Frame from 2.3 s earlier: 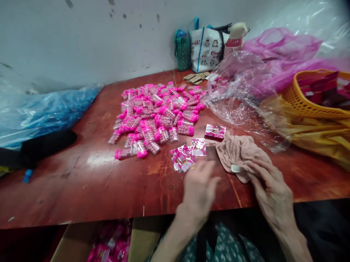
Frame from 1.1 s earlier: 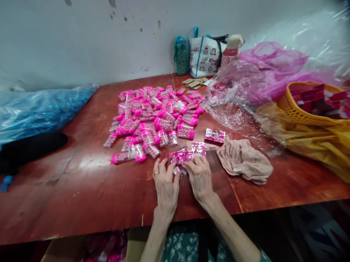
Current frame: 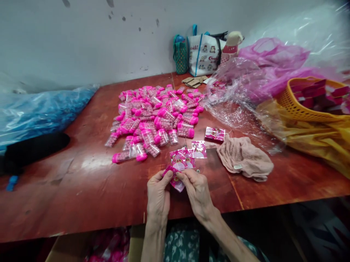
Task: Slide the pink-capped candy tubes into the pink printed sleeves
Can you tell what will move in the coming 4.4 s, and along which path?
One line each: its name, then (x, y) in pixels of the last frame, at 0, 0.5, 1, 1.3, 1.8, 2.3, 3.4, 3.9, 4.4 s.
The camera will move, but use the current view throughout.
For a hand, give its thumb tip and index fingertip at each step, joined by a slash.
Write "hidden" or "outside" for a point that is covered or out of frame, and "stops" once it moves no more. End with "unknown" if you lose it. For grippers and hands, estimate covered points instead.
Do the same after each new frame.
pink printed sleeve: (176, 178) (168, 176) (163, 181) (138, 180) (123, 179) (121, 175) (137, 174) (139, 175) (141, 165)
pink-capped candy tube: (147, 135) (147, 135) (147, 135) (147, 135) (144, 138) (158, 169) (171, 176) (170, 183) (168, 177)
left hand: (173, 172)/(171, 172) (169, 175)/(159, 168) (161, 179)/(160, 178) (134, 177)/(130, 176) (119, 178)/(117, 177) (118, 172)/(118, 173) (140, 172)/(145, 162) (142, 171)/(146, 164) (148, 168)/(152, 162)
right hand: (179, 173)/(177, 180) (176, 174)/(174, 181) (171, 179)/(170, 188) (163, 149)/(162, 152) (143, 144)/(143, 140) (147, 179)/(154, 165) (161, 182)/(164, 168) (163, 191)/(162, 169) (159, 185)/(159, 167)

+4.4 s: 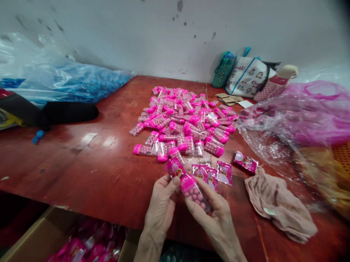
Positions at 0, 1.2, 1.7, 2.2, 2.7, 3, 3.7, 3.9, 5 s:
pink printed sleeve: (175, 170) (175, 169) (199, 176) (207, 172) (210, 173) (202, 171) (198, 169) (198, 173) (212, 189)
pink-capped candy tube: (193, 192) (185, 192) (195, 198) (200, 195) (202, 195) (196, 193) (192, 199) (191, 200) (210, 219)
left hand: (182, 176)/(184, 170) (186, 183)/(189, 182) (203, 198)/(201, 190) (204, 191)/(200, 183) (206, 192)/(200, 182) (199, 184)/(197, 179) (192, 180)/(191, 176) (192, 182)/(190, 181) (217, 209)/(208, 183)
right hand: (188, 200)/(189, 178) (184, 200)/(178, 198) (202, 185)/(196, 190) (211, 184)/(209, 199) (211, 186)/(208, 197) (209, 182)/(205, 195) (179, 213)/(199, 177) (178, 208)/(196, 183) (220, 183)/(218, 202)

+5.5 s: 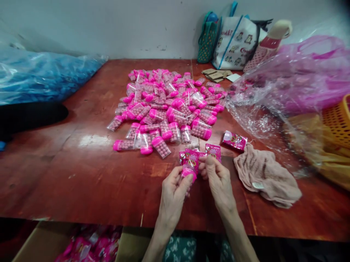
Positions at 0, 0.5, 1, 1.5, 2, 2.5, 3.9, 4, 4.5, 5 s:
pink printed sleeve: (191, 160) (203, 153) (181, 181) (171, 174) (171, 174) (170, 174) (171, 178) (170, 178) (175, 184) (168, 189)
pink-capped candy tube: (188, 180) (176, 176) (173, 171) stops
left hand: (191, 176)/(192, 172) (181, 173)/(179, 164) (173, 171)/(172, 164) (161, 168)/(159, 169) (162, 168)/(160, 170) (165, 168)/(165, 172) (165, 171)/(169, 163) (164, 171)/(166, 164) (166, 177)/(166, 174) (155, 179)/(156, 176)
right hand: (204, 160)/(199, 165) (202, 163)/(204, 163) (188, 178)/(186, 179) (183, 179)/(180, 167) (186, 174)/(182, 167) (182, 176)/(179, 171) (184, 173)/(181, 176) (183, 174)/(180, 171) (186, 180)/(173, 167) (188, 181)/(178, 169)

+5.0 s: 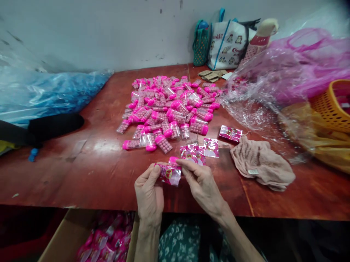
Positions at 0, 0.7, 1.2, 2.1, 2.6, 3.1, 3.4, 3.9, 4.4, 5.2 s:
pink printed sleeve: (169, 175) (162, 175) (147, 172) (154, 172) (154, 166) (153, 161) (156, 157) (155, 160) (156, 156) (161, 156)
pink-capped candy tube: (173, 162) (173, 162) (175, 162) (173, 177) (173, 174) (172, 173) (172, 173) (171, 174) (171, 172) (174, 175)
left hand: (158, 166)/(159, 165) (151, 167)/(153, 168) (135, 167)/(136, 168) (146, 165)/(148, 164) (151, 163)/(147, 158) (159, 163)/(163, 164) (161, 164)/(165, 168) (160, 164)/(166, 168) (161, 164)/(168, 163) (167, 168)/(169, 170)
right hand: (186, 168)/(177, 158) (164, 184)/(167, 186) (169, 171)/(168, 157) (170, 186)/(167, 166) (169, 182)/(167, 163) (168, 181)/(170, 184) (167, 180)/(167, 184) (165, 182)/(168, 187) (164, 180)/(166, 187) (166, 181)/(167, 184)

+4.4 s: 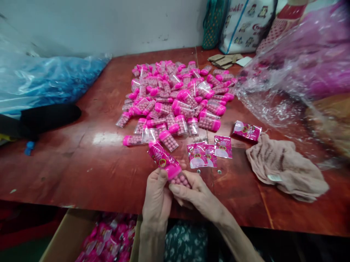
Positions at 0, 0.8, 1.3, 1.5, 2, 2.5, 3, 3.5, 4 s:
pink printed sleeve: (161, 157) (167, 158) (169, 160) (188, 157) (188, 153) (198, 160) (189, 153) (191, 152) (170, 147)
pink-capped candy tube: (178, 177) (184, 184) (178, 190) (190, 189) (186, 182) (190, 186) (185, 183) (189, 181) (186, 169)
left hand: (167, 168)/(175, 166) (175, 174)/(177, 175) (178, 177)/(178, 173) (191, 181)/(190, 175) (187, 180)/(186, 178) (194, 183)/(192, 183) (188, 178)/(186, 180) (192, 178)/(190, 179) (174, 169)/(185, 168)
right hand: (171, 187)/(173, 194) (175, 192)/(174, 194) (194, 177)/(190, 170) (195, 172)/(190, 178) (187, 172)/(180, 174) (181, 174)/(182, 178) (193, 171)/(182, 183) (192, 169)/(186, 176) (187, 172)/(180, 163)

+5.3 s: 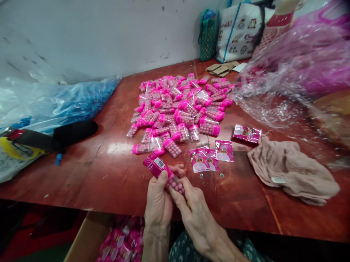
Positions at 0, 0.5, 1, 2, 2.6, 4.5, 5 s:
pink printed sleeve: (157, 166) (158, 166) (155, 162) (174, 161) (181, 159) (176, 166) (200, 162)
pink-capped candy tube: (174, 183) (172, 185) (170, 181) (180, 184) (185, 182) (179, 192) (188, 191)
left hand: (167, 170)/(174, 171) (165, 170)/(175, 172) (164, 175)/(173, 174) (185, 180)/(186, 181) (189, 179)/(189, 181) (184, 188)/(184, 186) (199, 191)/(195, 186)
right hand: (174, 189)/(169, 186) (172, 191)/(167, 189) (175, 189)/(172, 189) (188, 175)/(184, 181) (194, 170)/(191, 179) (187, 182)/(175, 182) (191, 170)/(185, 177)

